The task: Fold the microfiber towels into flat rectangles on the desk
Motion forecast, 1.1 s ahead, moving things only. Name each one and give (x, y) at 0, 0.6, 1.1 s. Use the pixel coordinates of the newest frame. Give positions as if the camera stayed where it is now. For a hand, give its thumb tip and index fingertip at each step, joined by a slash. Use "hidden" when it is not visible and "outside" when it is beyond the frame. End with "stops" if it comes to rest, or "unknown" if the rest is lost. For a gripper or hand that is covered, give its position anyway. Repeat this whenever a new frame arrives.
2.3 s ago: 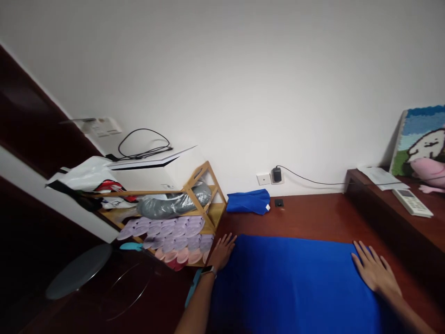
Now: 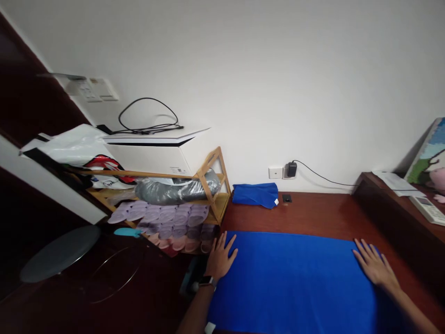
left hand: (235, 249)/(236, 234) (235, 257)/(237, 242) (237, 287)/(238, 267)

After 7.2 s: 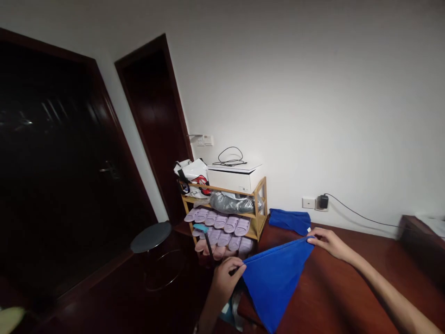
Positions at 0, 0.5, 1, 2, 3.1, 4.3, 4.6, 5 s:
blue microfiber towel: (277, 276) (359, 327) (386, 321) (321, 292) (325, 296) stops
left hand: (245, 264)/(243, 267) (283, 242)/(274, 241) (302, 282)/(294, 281) (309, 290)/(309, 274) (307, 297)/(308, 279) (296, 260)/(293, 249) (317, 260)/(313, 249) (334, 272)/(329, 259)
right hand: (308, 239)/(306, 241) (409, 269)/(397, 271) outside (328, 289)/(331, 277) (347, 282)/(350, 272) (346, 276)/(350, 266) stops

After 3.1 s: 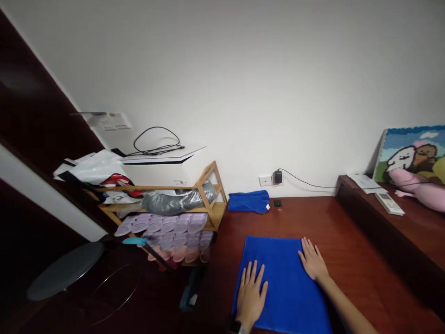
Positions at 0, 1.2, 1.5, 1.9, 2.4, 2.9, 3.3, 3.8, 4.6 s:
left hand: (264, 282)/(265, 263) (255, 246)/(252, 235) (274, 241)/(271, 230) (289, 246)/(285, 235) (258, 243)/(253, 232) (258, 242)/(254, 231) (305, 273)/(300, 256) (251, 267)/(246, 253) (292, 294)/(289, 273)
right hand: (299, 252)/(302, 240) (299, 246)/(302, 234) (300, 245)/(303, 234) (301, 246)/(303, 235) (300, 245)/(302, 234) (301, 257)/(304, 245) (303, 259)/(304, 246) (305, 263)/(308, 250) (309, 287)/(311, 269)

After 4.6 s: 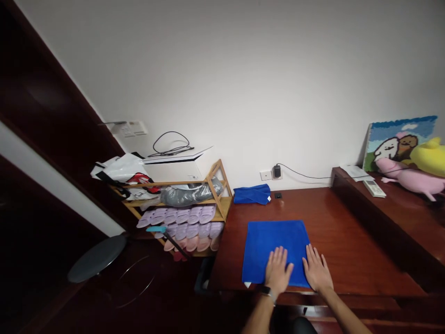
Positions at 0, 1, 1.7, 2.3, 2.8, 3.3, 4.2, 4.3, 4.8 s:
left hand: (290, 264)/(287, 249) (253, 263)/(248, 249) (297, 235)/(294, 225) (257, 230)/(254, 221) (274, 228)/(274, 219) (265, 233)/(262, 224) (262, 232)/(262, 221) (281, 235)/(280, 223) (257, 244)/(253, 233)
right hand: (305, 260)/(306, 247) (297, 230)/(298, 222) (298, 233)/(299, 224) (298, 232)/(299, 223) (297, 231)/(299, 222) (297, 231)/(299, 222) (299, 242)/(301, 232) stops

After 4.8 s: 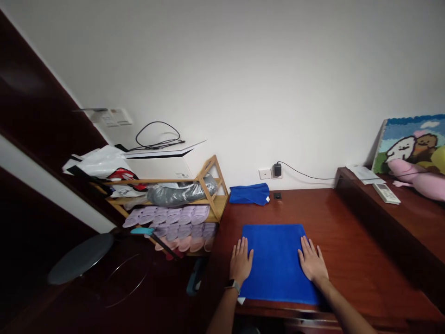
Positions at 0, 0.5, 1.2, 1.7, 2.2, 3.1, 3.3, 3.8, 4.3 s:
blue microfiber towel: (277, 260) (277, 260) (277, 260) (277, 260) (277, 260) (311, 228) (317, 219) (317, 205) (316, 208)
left hand: (253, 250)/(249, 238) (251, 251)/(247, 238) (277, 273)/(274, 254) (238, 300)/(241, 281) (226, 280)/(231, 270) (224, 258)/(226, 247) stops
right hand: (299, 251)/(302, 238) (300, 261)/(303, 247) (301, 266)/(303, 250) (304, 291)/(301, 274) (304, 295)/(300, 280) (298, 228)/(300, 218) (305, 219)/(307, 210) (305, 208)/(305, 200) (272, 207)/(271, 207)

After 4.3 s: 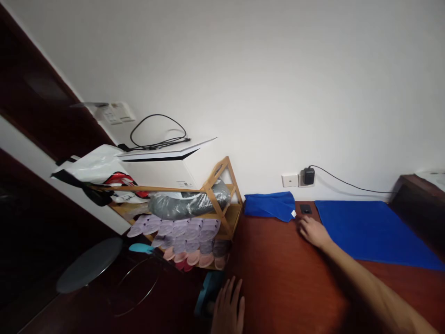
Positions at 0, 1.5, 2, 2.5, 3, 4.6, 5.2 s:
blue microfiber towel: (270, 206) hidden hidden hidden hidden hidden outside

